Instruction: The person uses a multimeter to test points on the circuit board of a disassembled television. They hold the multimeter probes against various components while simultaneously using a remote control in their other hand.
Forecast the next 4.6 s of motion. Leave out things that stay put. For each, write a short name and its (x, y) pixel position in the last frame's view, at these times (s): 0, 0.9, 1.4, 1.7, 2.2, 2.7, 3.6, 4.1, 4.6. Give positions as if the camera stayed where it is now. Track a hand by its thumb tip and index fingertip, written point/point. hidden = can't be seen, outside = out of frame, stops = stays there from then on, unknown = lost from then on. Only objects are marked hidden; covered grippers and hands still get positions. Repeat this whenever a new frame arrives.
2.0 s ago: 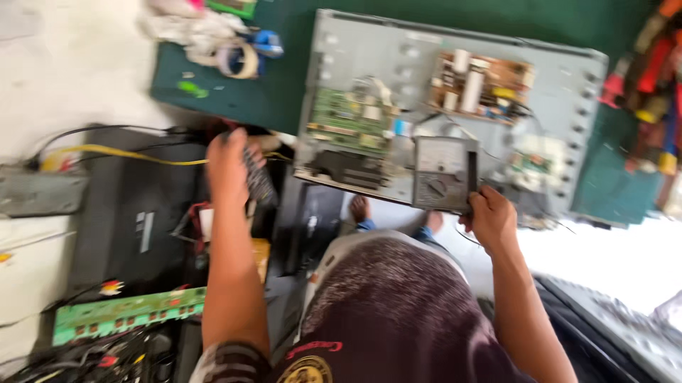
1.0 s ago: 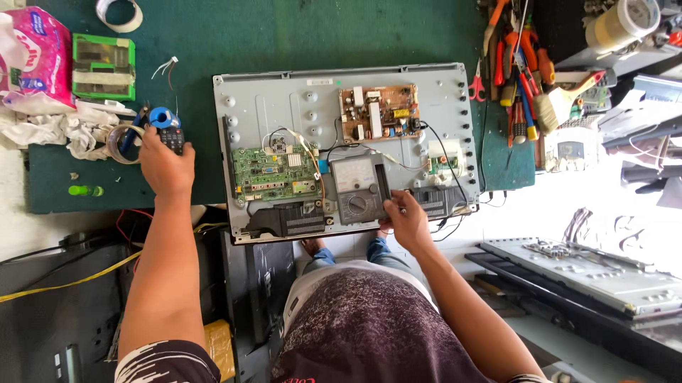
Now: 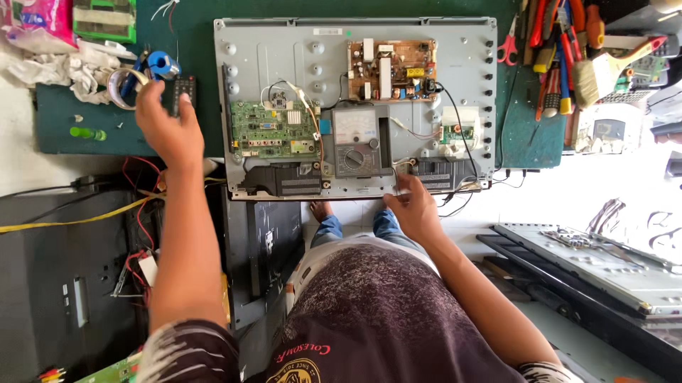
red test probe: hidden hidden hidden (532, 208) hidden hidden (286, 215) (300, 212) (309, 219)
black test probe: hidden hidden hidden hidden hidden hidden (626, 136) (541, 108) (518, 110)
left hand: (183, 95)/(163, 83) (375, 195)/(386, 199) (345, 191)/(357, 191) (365, 204)/(353, 173) (463, 202)/(478, 189) (430, 211)/(439, 197) (288, 217)/(282, 208) (301, 216)/(294, 209) (311, 220)/(305, 214)
right hand: (387, 198)/(400, 177) (415, 240)/(413, 230) (567, 245)/(554, 243) (590, 197)/(575, 190) (501, 172)/(462, 136) (443, 217)/(440, 162) (615, 138)/(609, 130) (538, 110)/(527, 108) (511, 113)/(503, 112)

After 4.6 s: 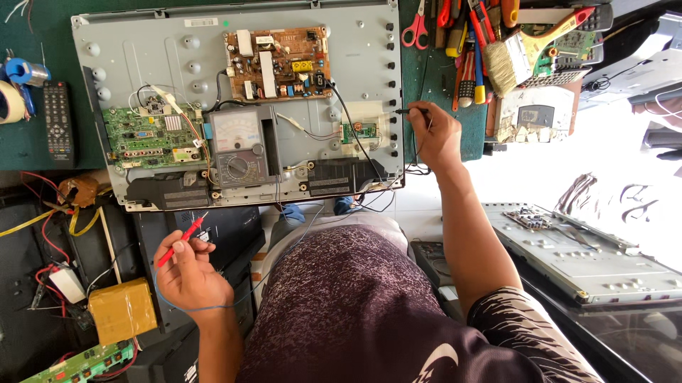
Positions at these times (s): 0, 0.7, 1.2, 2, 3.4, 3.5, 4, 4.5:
red test probe: (181, 242) (186, 240) (188, 245) (342, 216) (361, 146) (361, 146) (359, 145) (361, 140)
left hand: (178, 244)/(179, 235) (184, 243)/(184, 234) (186, 250)/(187, 241) (321, 226)/(321, 217) (230, 259)/(230, 261) (231, 260)/(231, 260) (231, 262)/(230, 264) (235, 260)/(236, 261)
right hand: (414, 111)/(409, 108) (406, 111)/(405, 107) (406, 124)/(409, 114) (332, 208)/(328, 195) (356, 145)/(355, 139) (357, 145)/(356, 139) (355, 143)/(352, 138) (357, 139)/(353, 134)

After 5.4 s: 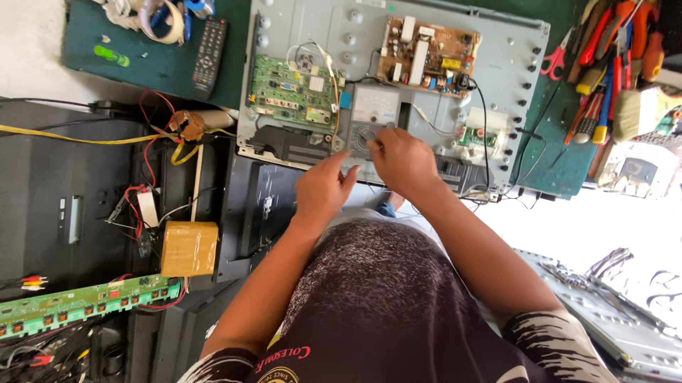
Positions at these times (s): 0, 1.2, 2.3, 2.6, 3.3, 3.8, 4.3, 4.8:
left hand: (356, 168)/(349, 151) (367, 165)/(353, 145) (368, 164)/(356, 147) (356, 182)/(349, 163) (302, 232)/(297, 233) (297, 247)/(291, 249) (297, 237)/(291, 240) (294, 239)/(290, 240)
right hand: (372, 146)/(381, 145) (376, 140)/(370, 131) (376, 145)/(383, 141) (411, 165)/(398, 163) (493, 156)/(486, 156) (484, 152)/(483, 146) stops

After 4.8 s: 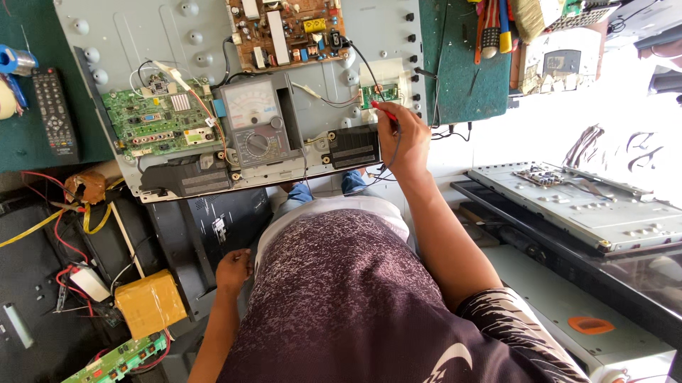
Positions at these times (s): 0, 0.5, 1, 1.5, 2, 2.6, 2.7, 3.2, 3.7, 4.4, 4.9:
black remote control: (55, 114) (55, 114) (55, 114) (55, 114) (55, 114) (35, 131) (30, 171) (157, 252) (173, 231) (186, 224) (199, 229)
red test probe: (386, 112) (383, 111) (381, 110) (382, 104) (383, 102) (387, 101) (393, 97) (385, 95) (382, 94) stops
left hand: (249, 252)/(248, 254) (252, 250)/(250, 253) (257, 251)/(253, 253) (252, 243)/(251, 243) (70, 190)/(72, 184) (64, 142)/outside (77, 177)/(28, 175) (148, 241)/(161, 232) (173, 216)/(188, 224) (190, 211)/(199, 215) (212, 219)/(212, 223)
right hand: (382, 112)/(378, 106) (378, 112)/(374, 104) (377, 112)/(374, 105) (380, 107)/(377, 101) (381, 102)/(378, 99) (382, 104)/(382, 98) (392, 99)/(392, 95) (382, 98)/(377, 94) (380, 97)/(375, 94) (378, 96)/(374, 90) (374, 99)/(372, 94)

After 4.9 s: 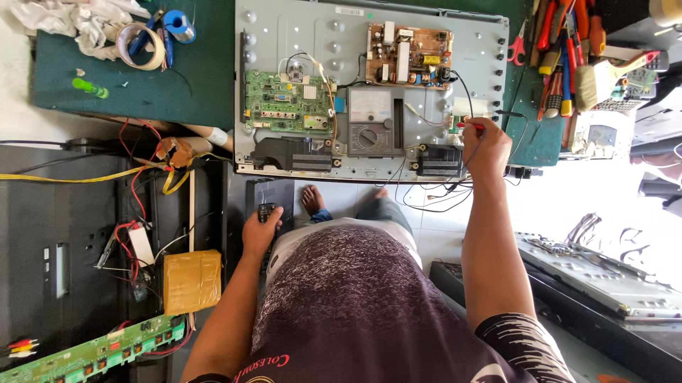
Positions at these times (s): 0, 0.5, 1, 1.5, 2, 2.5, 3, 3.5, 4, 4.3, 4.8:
black remote control: (266, 216) (273, 228) (288, 250) (285, 246) (278, 241) (279, 242) (291, 242) (302, 255) (298, 257) (307, 259) (313, 255)
left hand: (282, 209)/(277, 214) (292, 225)/(280, 236) (301, 241)/(291, 254) (297, 238)/(289, 249) (293, 228)/(287, 240) (296, 230)/(285, 243) (303, 224)/(294, 239) (313, 238)/(301, 252) (301, 234)/(302, 253) (314, 232)/(306, 246) (320, 226)/(311, 243)

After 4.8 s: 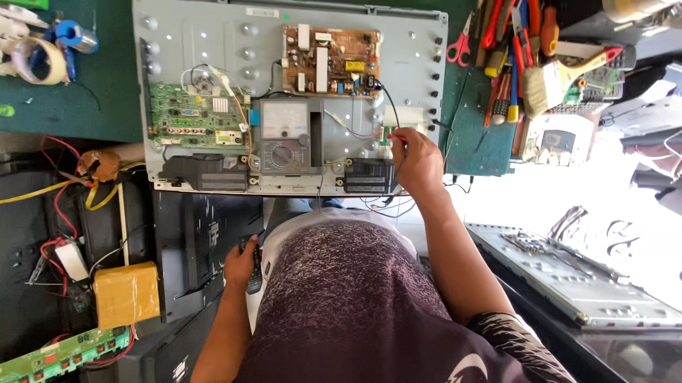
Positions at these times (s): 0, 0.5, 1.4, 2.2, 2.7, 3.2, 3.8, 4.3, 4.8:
black remote control: (253, 266) (251, 265) (256, 265) (244, 255) (243, 241) (241, 239) (240, 240) (242, 240) (246, 242)
left hand: (259, 236)/(255, 252) (257, 238)/(256, 250) (262, 238)/(258, 251) (249, 233)/(248, 244) (245, 220)/(246, 226) stops

